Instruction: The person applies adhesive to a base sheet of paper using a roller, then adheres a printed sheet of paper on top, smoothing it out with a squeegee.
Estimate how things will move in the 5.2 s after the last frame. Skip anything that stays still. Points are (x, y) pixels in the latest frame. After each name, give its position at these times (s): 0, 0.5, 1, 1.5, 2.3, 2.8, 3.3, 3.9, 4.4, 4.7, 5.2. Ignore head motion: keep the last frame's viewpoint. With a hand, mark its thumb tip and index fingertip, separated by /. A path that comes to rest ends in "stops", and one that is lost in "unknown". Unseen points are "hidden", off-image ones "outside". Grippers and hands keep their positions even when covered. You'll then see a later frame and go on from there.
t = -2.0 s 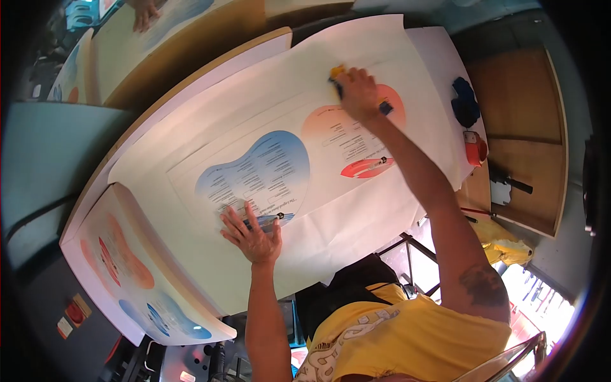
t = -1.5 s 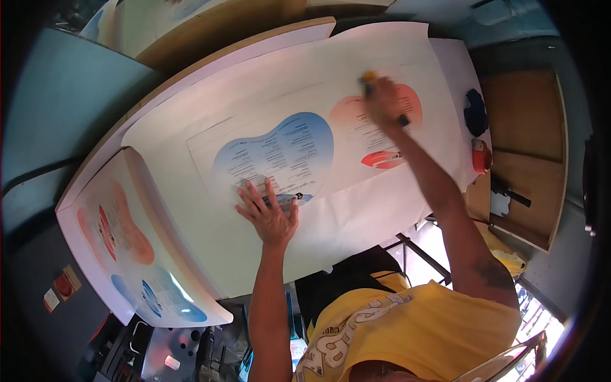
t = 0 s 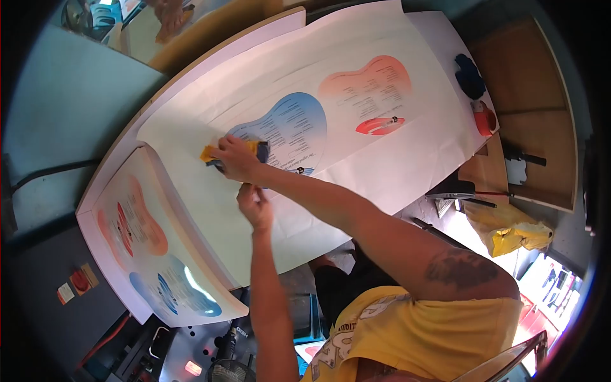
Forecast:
blue and yellow cloth: (239, 154) (307, 149) (427, 81) (286, 178) (436, 118) (432, 126) (430, 169) (371, 251) (400, 225) (357, 207) (311, 337)
printed sheet with blue and red designs: (320, 119) (317, 132) (320, 132) (317, 123) (307, 119) (310, 139) (360, 126) (329, 172) (321, 300) hidden outside
left hand: (263, 188)/(255, 176) (238, 181)/(228, 166) (240, 173)/(227, 162) (243, 174)/(227, 164) (215, 170)/(201, 171) (197, 174)/(203, 173) (306, 381)/(326, 368) (308, 290)/(315, 282) outside unknown
right hand: (223, 166)/(214, 154) (292, 150)/(291, 139) (428, 81)/(431, 73) (271, 189)/(266, 180) (432, 96)/(438, 93) (432, 99)/(431, 103) (441, 139)/(430, 142) (367, 232)/(363, 231) (386, 211)/(384, 214) (344, 196)/(326, 200) (292, 356)/(273, 341)

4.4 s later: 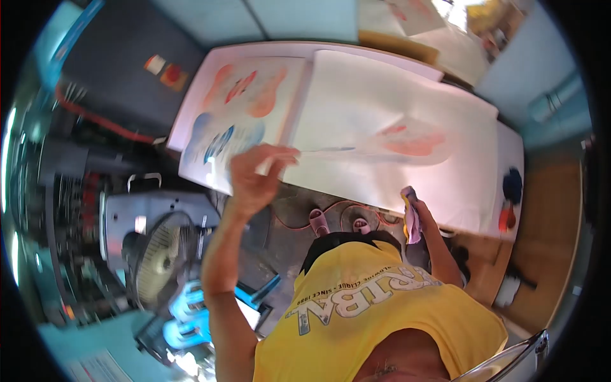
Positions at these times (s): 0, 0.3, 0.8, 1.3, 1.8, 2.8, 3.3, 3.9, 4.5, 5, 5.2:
blue and yellow cloth: (411, 216) (393, 184) (316, 206) (220, 331) (226, 310) (228, 325) (242, 327) (244, 321) (236, 323) (274, 285) (292, 265)
printed sheet with blue and red designs: (368, 146) (271, 214) (203, 317) (224, 365) (251, 357) (218, 341) (226, 337) (230, 333) stops
left hand: (286, 160)/(290, 154) (65, 261)/(66, 249) unknown
right hand: (409, 196)/(405, 202) (392, 166)/(379, 166) (295, 200)/(288, 189) (214, 334)/(212, 329) (222, 316)/(222, 313) (220, 324)/(222, 318) (243, 327)/(235, 320) (245, 326)/(242, 315) (231, 323)/(229, 313) (251, 274)/(252, 264) (278, 256)/(285, 247)

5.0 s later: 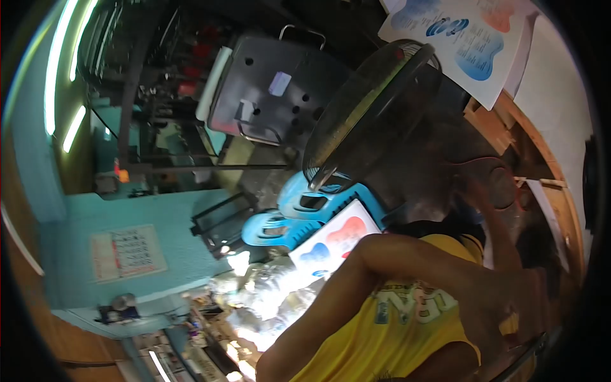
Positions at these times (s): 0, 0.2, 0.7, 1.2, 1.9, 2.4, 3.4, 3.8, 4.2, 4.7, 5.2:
blue and yellow cloth: (470, 214) (493, 201) (515, 207) (526, 197) (558, 154) (547, 175) (544, 189) (544, 186) (547, 196) (548, 183) (550, 180)
printed sheet with blue and red designs: (463, 24) (463, 24) (463, 24) (463, 24) (463, 24) (463, 24) (463, 24) (466, 4) (459, 11) (458, 9) outside
right hand: (455, 190)/(456, 178) (487, 183)/(492, 176) (518, 190)/(523, 180) (528, 179)/(534, 169) (558, 137)/(559, 131) (551, 152)/(553, 148) (548, 168)/(551, 162) (544, 171)/(549, 166) (548, 176)/(553, 173) (547, 162)/(552, 159) (551, 163)/(555, 160)

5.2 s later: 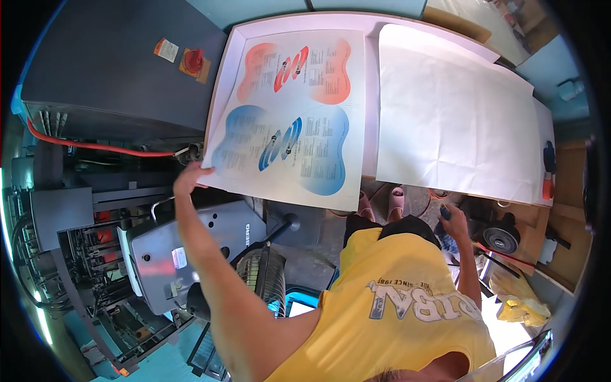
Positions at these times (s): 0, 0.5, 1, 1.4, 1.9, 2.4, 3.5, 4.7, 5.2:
blue and yellow cloth: (446, 224) (474, 181) (480, 176) stops
printed sheet with blue and red designs: (288, 110) (281, 101) (377, 87) (492, 158) (476, 169) (495, 145) (467, 131) (466, 82) (455, 94)
left hand: (214, 170)/(214, 169) (167, 155)/(172, 142) (280, 132)/(240, 79) unknown
right hand: (440, 217)/(445, 206) (473, 167)/(477, 159) (459, 154)/(466, 137) (427, 156)/(423, 141) (526, 108)/(543, 75) (540, 187)/(541, 177) (494, 190)/(494, 177) (480, 99)/(481, 78) (468, 102)/(468, 87)

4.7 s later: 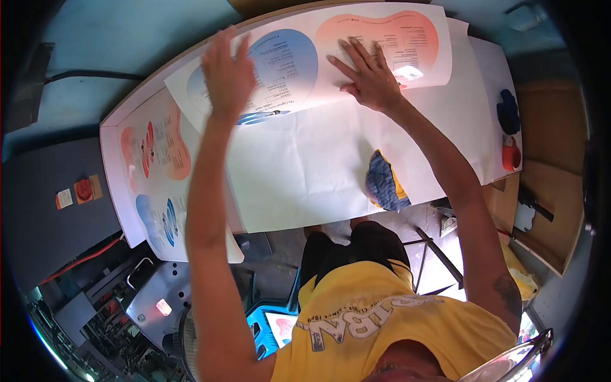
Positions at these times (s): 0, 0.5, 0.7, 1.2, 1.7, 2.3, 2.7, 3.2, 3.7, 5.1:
blue and yellow cloth: (385, 183) (385, 183) (385, 183) (385, 183) (385, 183) (378, 182) (375, 183) (399, 242) (361, 228) (338, 223)
printed sheet with blue and red designs: (320, 67) (321, 84) (320, 85) (318, 84) (319, 81) (326, 78) (341, 81) (350, 116) (374, 161) (364, 121)
left hand: (252, 61)/(251, 34) (327, 119)/(329, 93) (328, 121)/(329, 96) (301, 124)/(302, 104) (252, 136)/(242, 117) (237, 97)/(214, 97) (241, 87)/(231, 88) (294, 246)/(292, 250) (291, 223)/(302, 214) (335, 184)/(352, 164)
right hand: (342, 89)/(330, 57) (337, 91)/(331, 68) (338, 92)/(331, 71) (345, 92)/(341, 70) (428, 77)/(434, 61) (382, 202)/(397, 175) (380, 199)/(395, 187) (394, 254)/(406, 249) (363, 234)/(383, 229) (325, 244)/(341, 217)

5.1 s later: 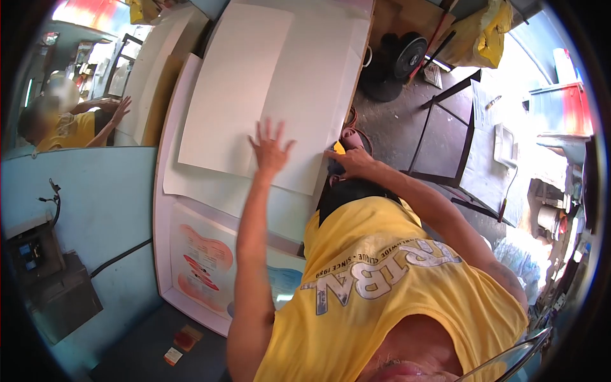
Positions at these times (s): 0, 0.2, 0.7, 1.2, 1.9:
blue and yellow cloth: (338, 159) (368, 163) (397, 170) (407, 171) (517, 208)
printed sheet with blue and red designs: (267, 100) (275, 103) (278, 92) stops
left hand: (294, 142)/(282, 121) (328, 169)/(308, 139) (327, 177)/(310, 146) (327, 179)/(312, 148) (328, 175)/(317, 140)
right hand: (344, 178)/(327, 152) (373, 175)/(367, 145) (396, 180)/(397, 153) (408, 180)/(411, 154) (521, 212)/(523, 208)

